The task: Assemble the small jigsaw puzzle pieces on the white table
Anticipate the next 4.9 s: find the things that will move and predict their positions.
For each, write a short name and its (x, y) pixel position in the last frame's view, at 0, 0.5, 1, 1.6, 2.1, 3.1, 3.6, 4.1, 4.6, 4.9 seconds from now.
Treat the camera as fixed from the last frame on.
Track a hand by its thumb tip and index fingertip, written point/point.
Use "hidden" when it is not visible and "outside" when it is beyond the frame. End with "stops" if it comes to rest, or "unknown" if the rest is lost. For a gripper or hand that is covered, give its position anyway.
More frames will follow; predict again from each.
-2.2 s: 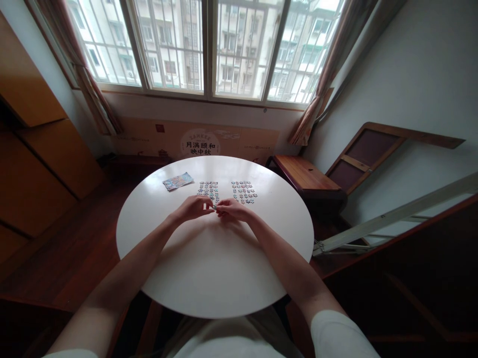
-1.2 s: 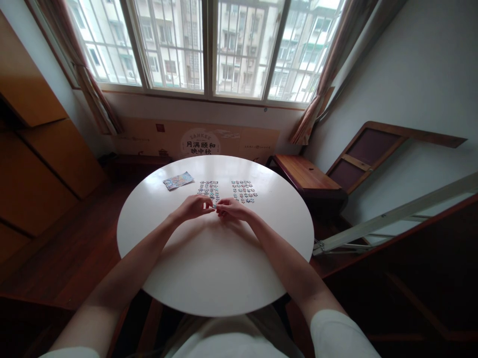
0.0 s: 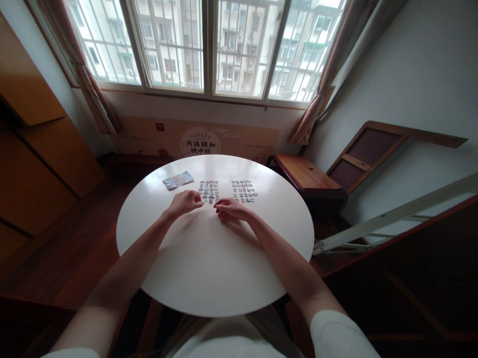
left hand: (203, 204)/(200, 205) (205, 206)/(202, 207) (205, 207)/(201, 207) (206, 209)/(207, 208) (203, 206)/(204, 206) (203, 206)/(204, 206) (205, 204)/(204, 205) (199, 195)/(195, 202) (198, 196)/(195, 203) (193, 195)/(190, 201)

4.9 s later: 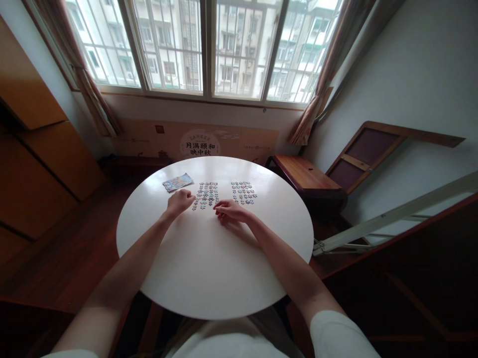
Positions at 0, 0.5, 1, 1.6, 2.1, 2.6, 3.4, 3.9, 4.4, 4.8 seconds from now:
puzzle reference picture card: (178, 182) (178, 182) (177, 183) (174, 187) (176, 191) stops
left hand: (192, 197)/(190, 203) (181, 192)/(179, 190) (183, 194)/(178, 188) (188, 198)/(183, 196) (191, 201)/(185, 196) (191, 205)/(185, 198) (191, 198)/(189, 199) (194, 205)/(187, 212) (196, 208)/(189, 214) (196, 210)/(189, 215)
right hand: (214, 210)/(214, 211) (214, 210)/(214, 211) (214, 210)/(214, 211) (214, 210)/(214, 211) (217, 212)/(216, 212) (225, 211)/(221, 212) (221, 214)/(219, 215) stops

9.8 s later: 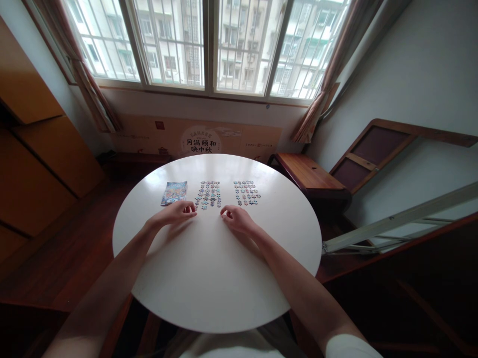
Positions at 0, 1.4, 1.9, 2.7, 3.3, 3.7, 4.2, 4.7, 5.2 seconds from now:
right hand: (224, 217)/(221, 216) (224, 217)/(221, 216) (224, 217)/(221, 216) (224, 216)/(221, 215) (216, 194)/(216, 194) (216, 195)/(215, 195) (218, 194)/(216, 193) (214, 195)/(213, 195) (214, 198)/(213, 196)

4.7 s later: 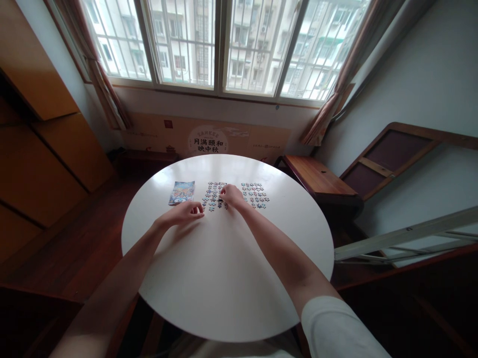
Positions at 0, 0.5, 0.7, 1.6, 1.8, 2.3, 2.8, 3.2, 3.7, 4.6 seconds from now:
small jigsaw puzzle piece: (221, 195) (220, 195) (220, 196) (219, 203) (218, 208) stops
left hand: (206, 215)/(201, 216) (205, 216)/(201, 216) (205, 215)/(201, 216) (217, 210)/(215, 212) (219, 212)/(216, 215) (218, 213)/(215, 216) (217, 214)/(215, 216) (218, 215)/(214, 217) (221, 216)/(217, 218) (222, 216)/(217, 221)
right hand: (222, 197)/(221, 197) (222, 200)/(221, 197) (222, 200)/(220, 197) (218, 205)/(219, 204) (219, 209)/(219, 207) stops

